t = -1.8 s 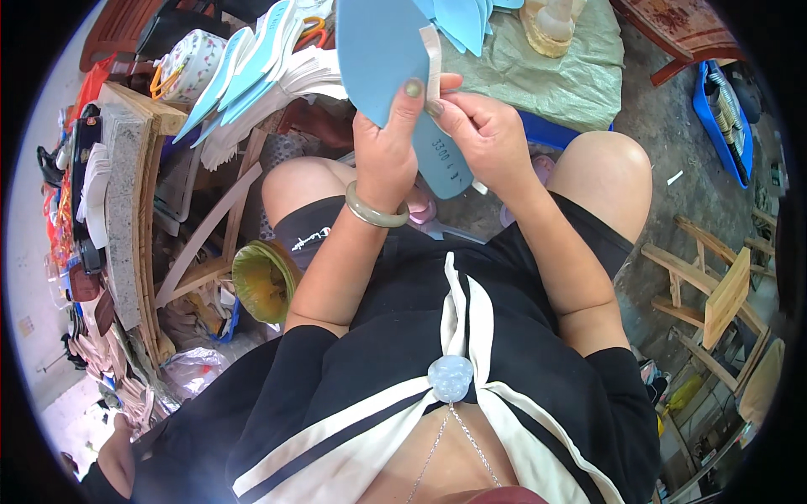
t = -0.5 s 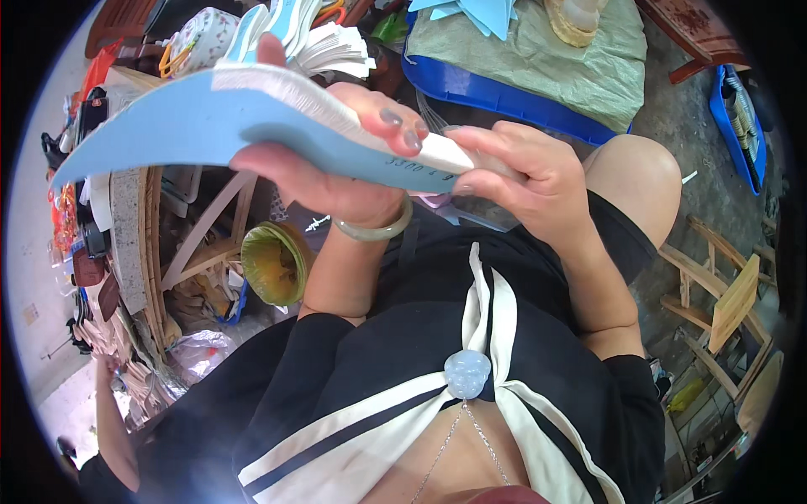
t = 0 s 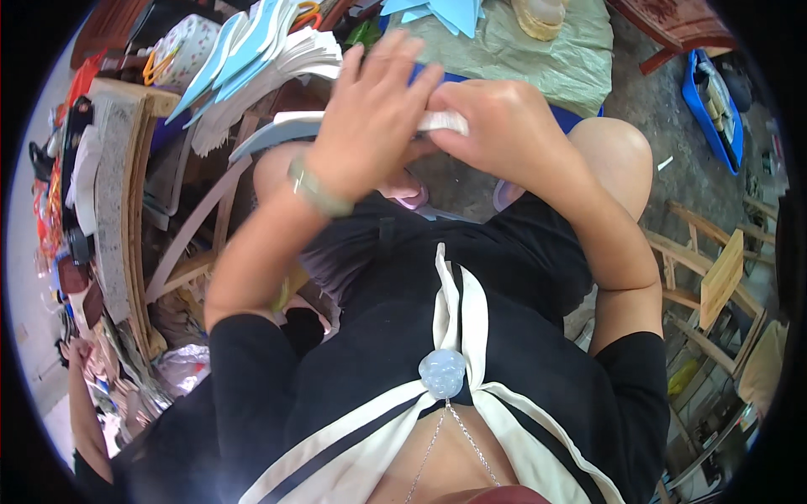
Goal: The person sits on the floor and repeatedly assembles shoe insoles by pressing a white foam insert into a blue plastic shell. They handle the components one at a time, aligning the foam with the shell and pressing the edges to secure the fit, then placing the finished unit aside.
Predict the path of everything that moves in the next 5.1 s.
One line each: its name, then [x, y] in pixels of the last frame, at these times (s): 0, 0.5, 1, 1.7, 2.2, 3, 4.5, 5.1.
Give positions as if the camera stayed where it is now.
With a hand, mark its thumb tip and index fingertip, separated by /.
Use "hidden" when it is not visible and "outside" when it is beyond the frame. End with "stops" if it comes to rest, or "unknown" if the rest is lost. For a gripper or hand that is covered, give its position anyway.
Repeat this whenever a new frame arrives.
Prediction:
blue pointed shoe insole: [315, 125] [412, 153] [444, 136] [414, 119] [400, 118] [416, 124] [442, 120] [446, 114]
white edging strip: [441, 122] [476, 77] [443, 47] [360, 39] [318, 41] [326, 41] [431, 49] [438, 47]
left hand: [434, 123]/[428, 97] [473, 123]/[471, 106] [459, 79]/[472, 70] [366, 63]/[411, 44] [371, 66]/[392, 60] [411, 79]/[431, 82] [456, 76]/[465, 76] [462, 67]/[460, 79]
right hand: [442, 126]/[444, 106] [516, 62]/[503, 39] [474, 37]/[461, 27] [432, 100]/[430, 78] [454, 114]/[445, 90] [479, 106]/[466, 102] [470, 112]/[452, 125] [472, 126]/[451, 132]

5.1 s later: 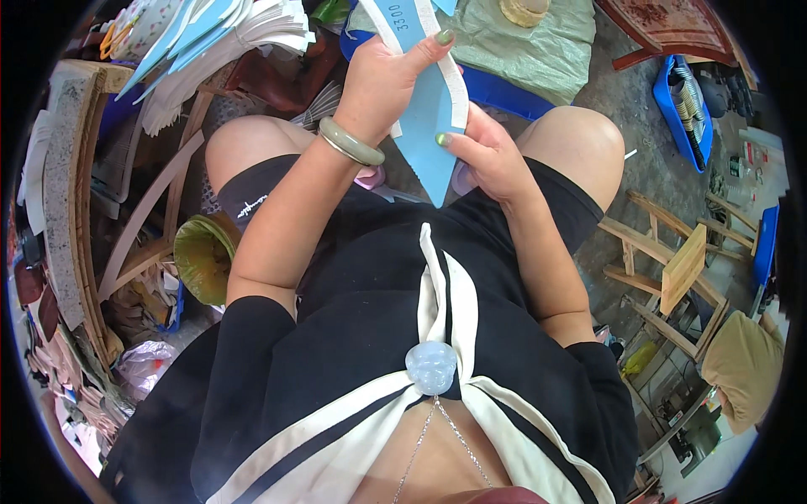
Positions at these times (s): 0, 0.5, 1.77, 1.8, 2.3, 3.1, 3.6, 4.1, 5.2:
blue pointed shoe insole: [425, 88] [411, 113] [419, 135] [420, 136] [425, 81] [435, 75] [476, 65] [482, 72] [408, 32]
white edging strip: [426, 18] [450, 7] [471, 48] [471, 49] [502, 80] [528, 55] outside [516, 59] outside
left hand: [452, 41]/[444, 53] [464, 41]/[471, 66] [471, 64]/[481, 97] [473, 71]/[482, 103] [435, 100]/[421, 69] [435, 97]/[442, 37] [451, 115]/[428, 47] [423, 90]/[439, 103] [365, 70]/[391, 75]
right hand: [453, 103]/[427, 108] [468, 89]/[441, 83] [497, 67]/[471, 50] [497, 68]/[471, 49] [459, 105]/[469, 46] [543, 42]/[517, 42] [557, 6]/outside outside [413, 78]/[393, 64]

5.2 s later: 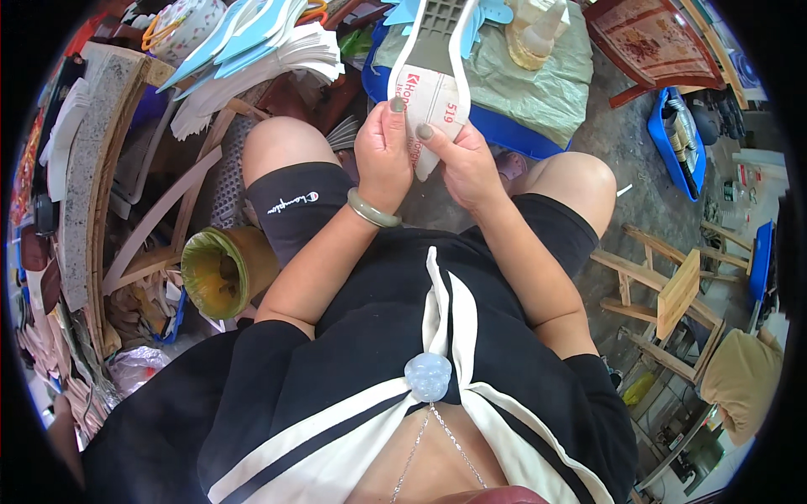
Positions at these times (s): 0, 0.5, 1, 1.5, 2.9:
blue pointed shoe insole: [429, 73] [432, 76] [352, 3] [230, 47] [230, 47]
white edging strip: [459, 44] outside outside hidden hidden
left hand: [396, 103]/[416, 110] [406, 108]/[413, 117] [326, 57]/[332, 34] [286, 75]/[280, 50] [186, 112]/[199, 102]
right hand: [436, 114]/[418, 101] [457, 98]/[427, 96] [442, 92]/[416, 87] [429, 105]/[416, 104] [254, 71]/[226, 35]

